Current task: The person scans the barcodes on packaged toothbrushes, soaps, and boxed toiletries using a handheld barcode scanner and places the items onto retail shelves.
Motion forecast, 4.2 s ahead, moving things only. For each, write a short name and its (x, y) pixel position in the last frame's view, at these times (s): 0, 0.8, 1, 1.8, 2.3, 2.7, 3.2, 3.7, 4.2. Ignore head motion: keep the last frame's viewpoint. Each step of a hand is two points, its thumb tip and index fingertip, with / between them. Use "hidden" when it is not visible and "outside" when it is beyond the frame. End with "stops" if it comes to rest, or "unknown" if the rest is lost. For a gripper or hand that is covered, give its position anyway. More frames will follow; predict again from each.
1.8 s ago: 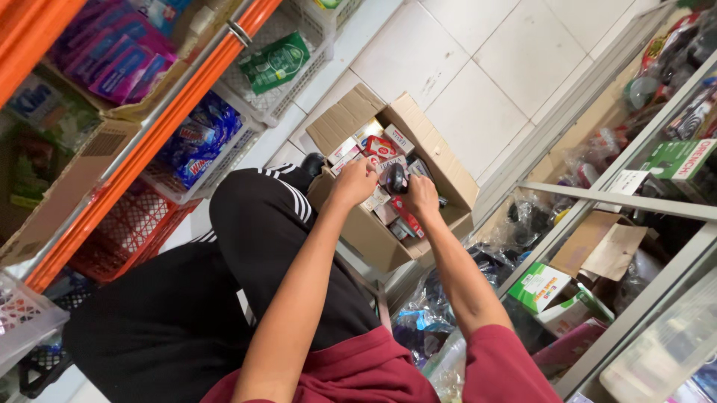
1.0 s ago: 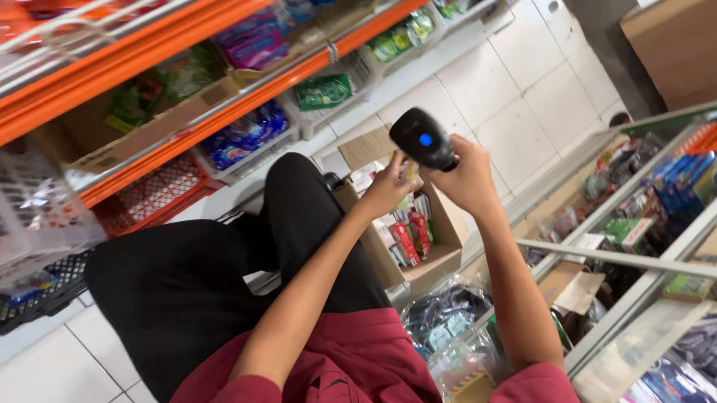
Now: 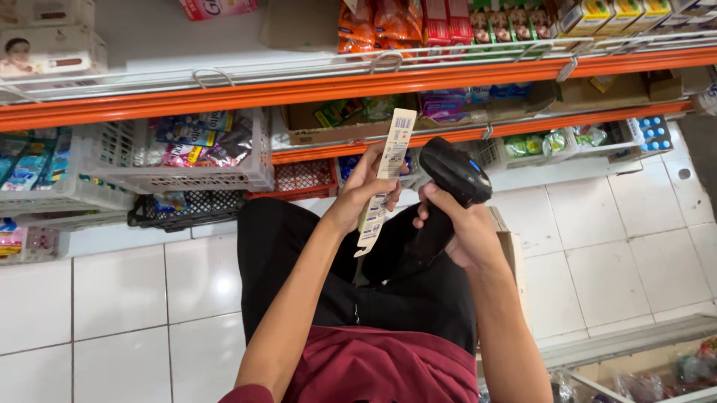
black handheld barcode scanner: (454, 174) (433, 77) outside (518, 214) (496, 282) (467, 280) (538, 271) (504, 213) (389, 201)
green and white toothbrush pack: (385, 181) (382, 30) outside hidden hidden hidden hidden hidden hidden
green and white toothbrush pack: hidden hidden hidden hidden hidden hidden (501, 268) (436, 203) (344, 191)
left hand: (392, 183)/(398, 147) (394, 90)/(364, 20) (394, 50)/outside (484, 219)/(484, 214) (471, 271)/(467, 266) (484, 273)/(481, 271) (495, 293)/(497, 252) (443, 193)/(446, 170) (344, 179)/(348, 148)
right hand: (430, 191)/(428, 181) (391, 102)/(408, 70) (394, 14)/outside (496, 224)/(499, 224) (490, 294)/(493, 292) (458, 282)/(466, 284) (519, 266)/(527, 271) (474, 224)/(480, 219) (364, 222)/(369, 217)

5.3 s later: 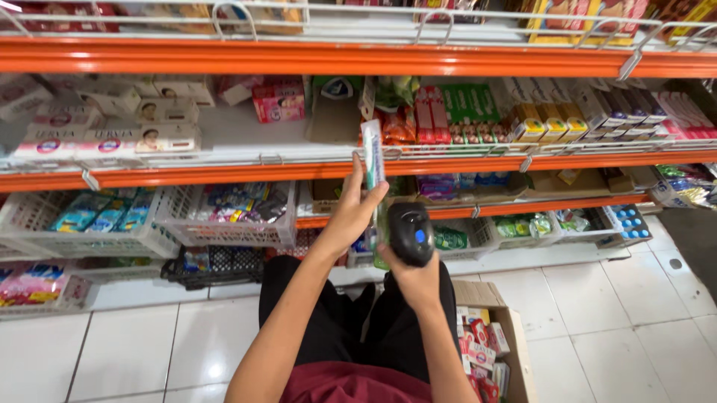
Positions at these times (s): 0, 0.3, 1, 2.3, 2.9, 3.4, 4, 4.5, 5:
black handheld barcode scanner: (410, 233) (426, 159) (417, 146) (476, 350) (474, 351) (512, 340) (549, 272) (491, 254) (450, 248)
green and white toothbrush pack: (376, 190) (388, 135) (361, 86) hidden hidden hidden hidden hidden hidden
green and white toothbrush pack: hidden hidden hidden hidden hidden (491, 324) (503, 287) (450, 250) (422, 231)
left hand: (385, 186)/(354, 154) (396, 189)/(380, 137) (369, 91)/(349, 72) (487, 312)/(488, 309) (493, 310)/(495, 311) (486, 318)/(485, 314) (502, 298)/(502, 283) (443, 231)/(468, 221) (414, 213)/(424, 203)
right hand: (376, 251)/(388, 243) (396, 173)/(405, 161) (394, 152)/(396, 145) (469, 353)/(476, 354) (474, 365)/(481, 363) (516, 354)/(520, 349) (532, 287)/(532, 282) (470, 267)/(472, 264) (428, 259)/(435, 249)

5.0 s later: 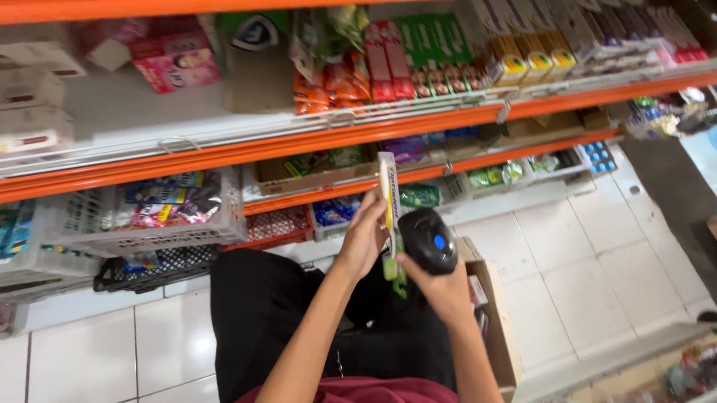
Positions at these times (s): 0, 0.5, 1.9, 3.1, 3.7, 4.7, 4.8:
black handheld barcode scanner: (428, 241) (410, 197) (500, 245) (459, 314) (482, 315) (478, 258) (455, 255)
green and white toothbrush pack: (392, 222) (345, 128) hidden hidden hidden hidden hidden
pink toothbrush in green and white pack: hidden hidden hidden hidden hidden (429, 231) (416, 225)
left hand: (380, 201)/(393, 185) (352, 160)/(323, 114) (461, 259)/(462, 251) (494, 269)/(495, 265) (484, 272)/(483, 269) (433, 226)/(439, 204) (418, 223)/(423, 200)
right hand: (402, 258)/(409, 243) (370, 216)/(383, 202) (479, 253)/(482, 250) (454, 326)/(463, 321) (476, 324)/(483, 318) (451, 276)/(458, 260) (427, 273)/(434, 270)

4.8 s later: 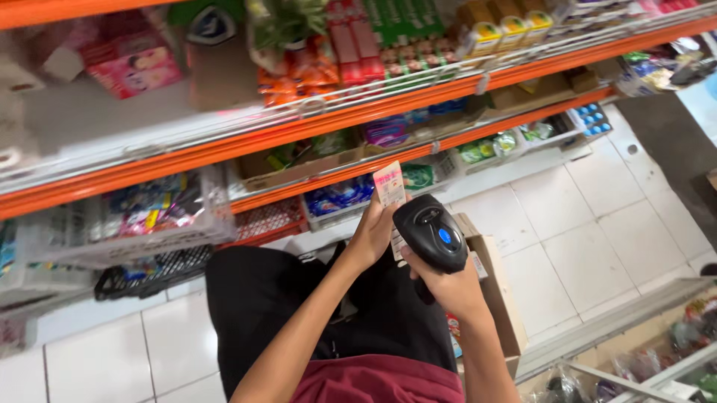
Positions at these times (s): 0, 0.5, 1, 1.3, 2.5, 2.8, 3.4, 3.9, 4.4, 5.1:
black handheld barcode scanner: (431, 233) (373, 240) (397, 152) (395, 78) (476, 236) (486, 297) (463, 317) (480, 326) (514, 310) (440, 256)
pink toothbrush in green and white pack: (393, 207) (324, 192) (330, 108) (326, 71) hidden hidden hidden hidden hidden hidden
red children's toothpaste box: hidden hidden hidden hidden hidden hidden hidden hidden (491, 290) (365, 223)
left hand: (395, 205)/(399, 181) (334, 188)/(312, 157) (336, 173)/(299, 106) (348, 163)/(326, 95) (454, 238)/(456, 227) (482, 284)/(481, 272) (482, 266)/(481, 261) (479, 269)/(479, 266) (473, 298)/(491, 268) (383, 235)/(367, 200)
right hand: (405, 254)/(412, 250) (342, 258)/(363, 239) (361, 178)/(372, 154) (359, 107)/(366, 89) (458, 244)/(461, 239) (474, 305)/(481, 305) (456, 327)/(467, 321) (465, 335)/(477, 329) (492, 308)/(495, 304) (414, 274)/(420, 270)

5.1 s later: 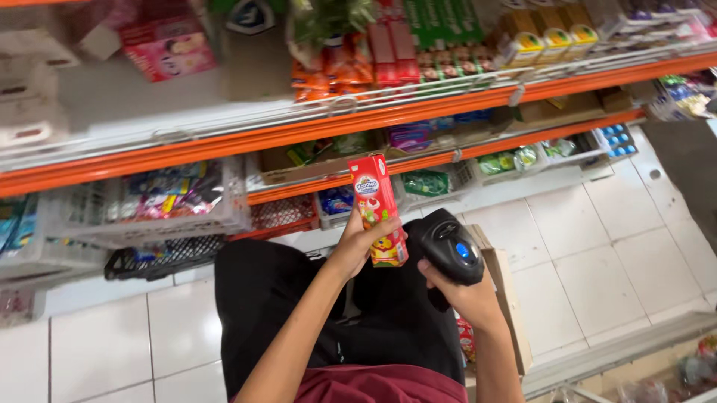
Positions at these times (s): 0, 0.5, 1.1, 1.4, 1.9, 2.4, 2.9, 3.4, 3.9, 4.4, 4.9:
black handheld barcode scanner: (450, 247) (390, 290) (378, 304) (380, 305) (379, 295) (413, 241) (495, 166) (425, 63) (507, 266) (465, 322) (458, 336)
red children's toothpaste box: (378, 210) (340, 213) (343, 209) (347, 208) (350, 209) (361, 203) (421, 117) (395, 49) hidden hidden hidden
left hand: (395, 223)/(380, 188) (334, 214)/(344, 195) (344, 216)/(334, 181) (347, 212)/(344, 182) (354, 222)/(341, 182) (352, 197)/(370, 174) (399, 168)/(391, 132) (384, 160)/(388, 144) (455, 244)/(459, 234) (479, 273)/(479, 270) (486, 273)/(487, 269)
right hand: (423, 264)/(429, 261) (384, 310)/(388, 281) (391, 327)/(389, 294) (393, 332)/(389, 296) (394, 321)/(389, 289) (378, 257)/(384, 238) (439, 166)/(462, 157) (390, 77)/(416, 72) (486, 263)/(490, 266) (457, 324)/(468, 325) (449, 340)/(459, 338)

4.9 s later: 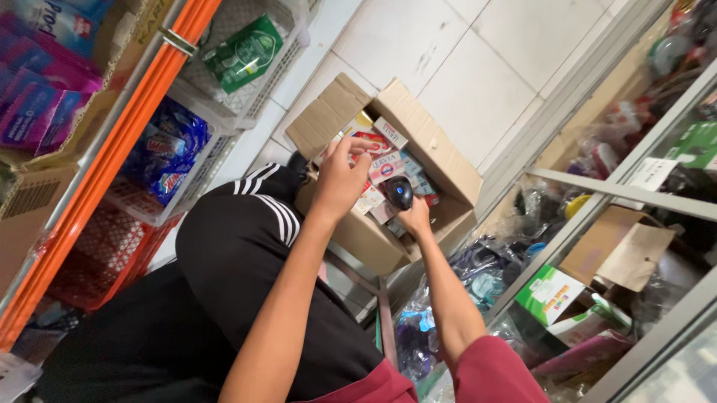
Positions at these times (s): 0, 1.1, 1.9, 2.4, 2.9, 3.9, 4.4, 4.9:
black handheld barcode scanner: (398, 193) (391, 176) (454, 153) (341, 255) (227, 321) (201, 353) outside outside
red children's toothpaste box: hidden hidden (397, 155) (232, 226) (152, 274) (16, 362) outside hidden
left hand: (367, 155)/(368, 146) (378, 189)/(372, 177) (401, 192)/(390, 133) (207, 232)/(250, 186) (112, 283)/(147, 241) (65, 365)/(38, 388) outside outside
right hand: (390, 203)/(400, 193) (384, 191)/(389, 178) (421, 175)/(424, 146) (318, 292)/(322, 258) (250, 349)/(235, 315) (175, 367)/(173, 357) outside outside

